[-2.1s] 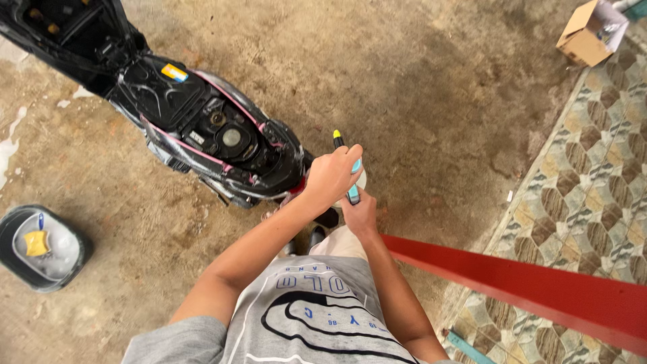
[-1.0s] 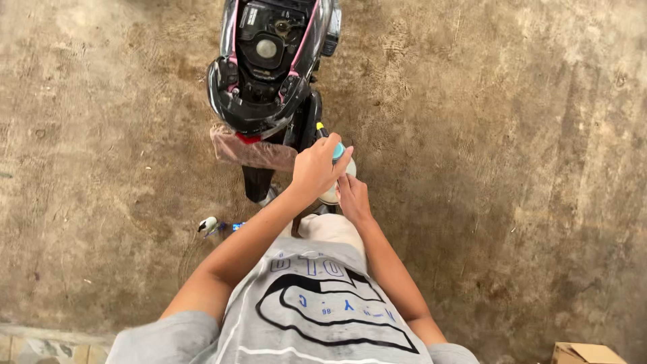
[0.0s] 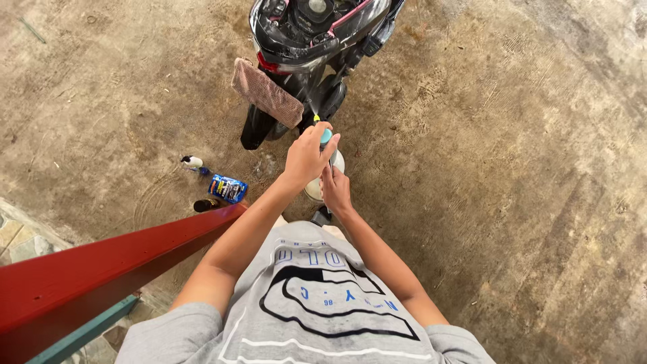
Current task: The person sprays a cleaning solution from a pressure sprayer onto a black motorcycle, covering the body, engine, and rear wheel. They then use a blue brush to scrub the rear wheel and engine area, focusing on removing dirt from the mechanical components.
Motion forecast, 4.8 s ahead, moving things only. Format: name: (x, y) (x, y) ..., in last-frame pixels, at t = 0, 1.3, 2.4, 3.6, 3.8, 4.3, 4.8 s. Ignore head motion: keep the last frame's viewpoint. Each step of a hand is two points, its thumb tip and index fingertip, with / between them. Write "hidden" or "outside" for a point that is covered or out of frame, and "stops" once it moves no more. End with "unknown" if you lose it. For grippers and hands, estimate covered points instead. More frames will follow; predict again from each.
white pump pressure sprayer with turquoise knob: (328, 165) (347, 177) (352, 170) (309, 117) (298, 106) (298, 96) (303, 108)
left hand: (337, 138)/(329, 130) (370, 135)/(358, 135) (359, 143)/(350, 130) (314, 96)/(291, 65) (304, 79)/(278, 44) (304, 78)/(278, 42) (305, 87)/(293, 64)
right hand: (326, 164)/(322, 179) (338, 182)/(340, 197) (354, 163)/(347, 179) (314, 114)/(305, 133) (301, 101)/(293, 119) (300, 94)/(294, 112) (311, 103)/(301, 126)

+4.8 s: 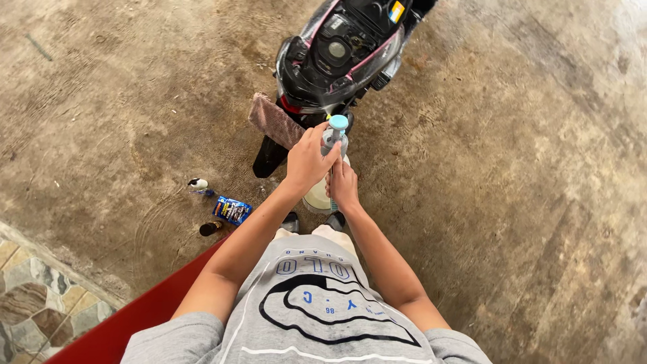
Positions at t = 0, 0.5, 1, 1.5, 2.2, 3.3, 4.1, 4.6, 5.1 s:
white pump pressure sprayer with turquoise knob: (333, 160) (354, 194) (374, 187) (372, 193) (359, 187) (369, 183) (357, 185) (364, 162) (401, 113)
left hand: (339, 145)/(327, 122) (373, 160)/(362, 159) (409, 144)/(398, 145) (394, 169)/(385, 168) (371, 173)/(360, 154) (374, 173)/(365, 157) (381, 159)/(369, 141) (370, 142)/(359, 123) (411, 100)/(398, 84)
right hand: (339, 154)/(327, 173) (348, 187)/(346, 204) (354, 194)/(356, 202) (359, 203)/(362, 208) (365, 185)/(353, 199) (377, 178)/(362, 190) (361, 180)/(350, 195) (371, 159)/(355, 173) (402, 112)/(387, 128)

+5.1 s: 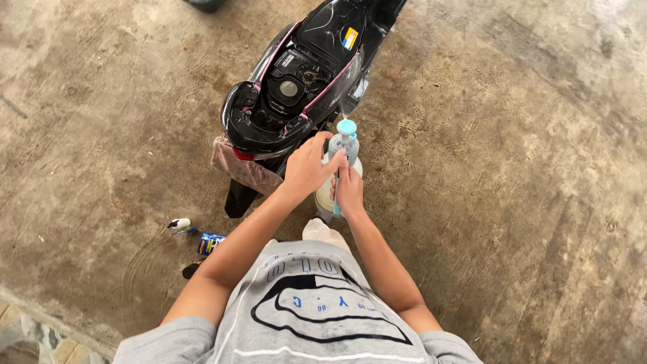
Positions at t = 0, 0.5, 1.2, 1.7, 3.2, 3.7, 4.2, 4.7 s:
white pump pressure sprayer with turquoise knob: (341, 163) (352, 123) (350, 95) (370, 47) (355, 49) (333, 101) (352, 47) (334, 101)
left hand: (343, 154)/(330, 137) (342, 115)/(327, 104) (354, 76)/(344, 56) (372, 43)/(363, 8) (356, 50)/(346, 29) (345, 82)/(333, 70) (355, 46)/(344, 34) (348, 79)/(334, 70)
right hand: (346, 159)/(334, 175) (357, 115)/(347, 133) (356, 108)/(341, 121) (370, 68)/(351, 80) (353, 68)/(339, 81) (341, 98)/(330, 116) (350, 65)/(338, 70) (343, 98)/(330, 115)

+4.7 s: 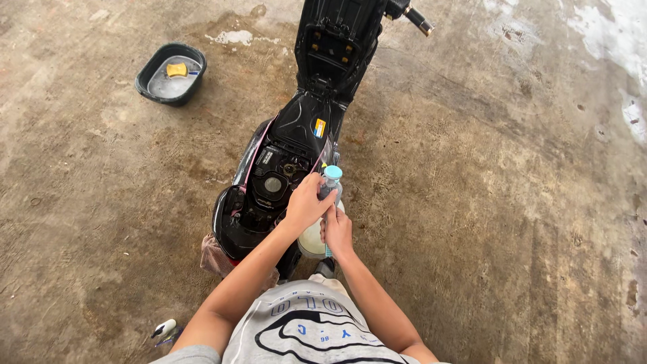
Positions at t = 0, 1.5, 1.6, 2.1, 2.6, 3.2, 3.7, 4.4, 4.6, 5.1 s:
white pump pressure sprayer with turquoise knob: (326, 209) (330, 219) (333, 217) (330, 212) (340, 188) (369, 137) (364, 132) (373, 127) (374, 129) (376, 152)
left hand: (336, 193)/(322, 185) (338, 203)/(323, 199) (339, 203)/(327, 196) (338, 201)/(328, 187) (348, 176)/(336, 163) (376, 131)/(357, 122) (368, 110)/(351, 106) (380, 87)/(374, 94) (377, 97)/(371, 104) (381, 114)/(373, 119)
right hand: (332, 203)/(322, 218) (337, 214)/(329, 230) (339, 213)/(328, 226) (337, 204)/(327, 222) (346, 180)/(339, 196) (366, 137)/(358, 147) (362, 135)/(366, 153) (363, 149)/(366, 154) (366, 144)/(371, 149) (377, 146)/(379, 160)

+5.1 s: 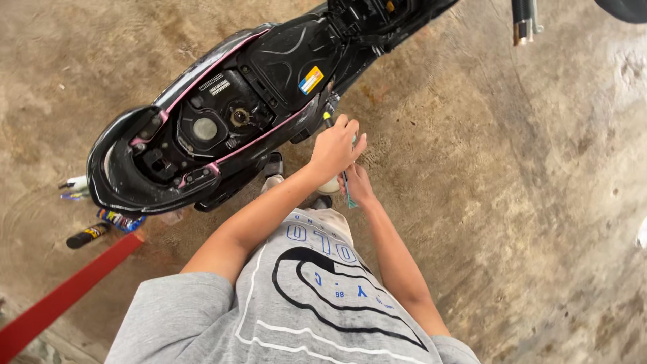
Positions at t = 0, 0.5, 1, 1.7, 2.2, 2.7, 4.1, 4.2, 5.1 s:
white pump pressure sprayer with turquoise knob: (337, 170) (343, 212) (330, 248) (260, 294) (286, 298) (310, 297) (385, 187) (392, 183) (394, 178)
left hand: (365, 136)/(352, 134) (349, 187)/(338, 191) (325, 229)/(315, 233) (251, 276)/(242, 278) (292, 285)/(283, 277) (319, 295)/(317, 270) (395, 184)/(391, 165) (403, 174)/(399, 156) (416, 156)/(408, 148)
right hand: (349, 157)/(342, 174) (340, 202)/(341, 215) (321, 238)/(327, 248) (255, 280)/(262, 289) (287, 280)/(286, 291) (317, 280)/(308, 288) (393, 174)/(380, 188) (399, 169)/(384, 182) (394, 166)/(381, 180)

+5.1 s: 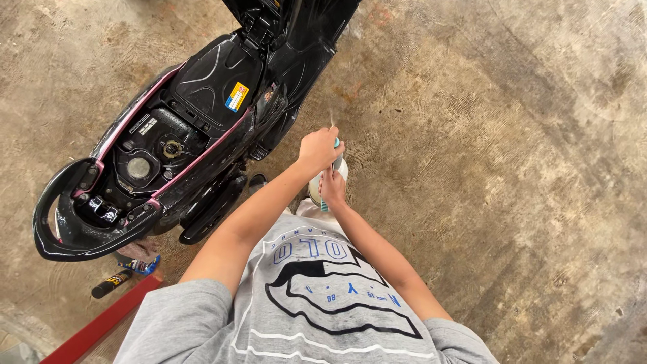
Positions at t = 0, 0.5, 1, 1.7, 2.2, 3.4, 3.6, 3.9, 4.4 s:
white pump pressure sprayer with turquoise knob: (330, 172) (327, 169) (313, 167) (319, 159) (321, 158) (320, 155) (324, 145) (324, 135) (324, 140)
left hand: (343, 143)/(333, 136) (344, 132)/(334, 129) (340, 127)/(330, 125) (311, 140)/(300, 129) (311, 139)/(300, 129) (311, 134)/(302, 127) (314, 131)/(306, 124) (317, 126)/(307, 119) (315, 123)/(306, 119)
right hand: (328, 159)/(322, 176) (323, 161)/(314, 171) (301, 160)/(307, 157) (324, 137)/(319, 153) (330, 135)/(322, 151) (326, 144)/(317, 159) (329, 139)/(319, 154) (326, 133)/(317, 148) (326, 135)/(317, 151)

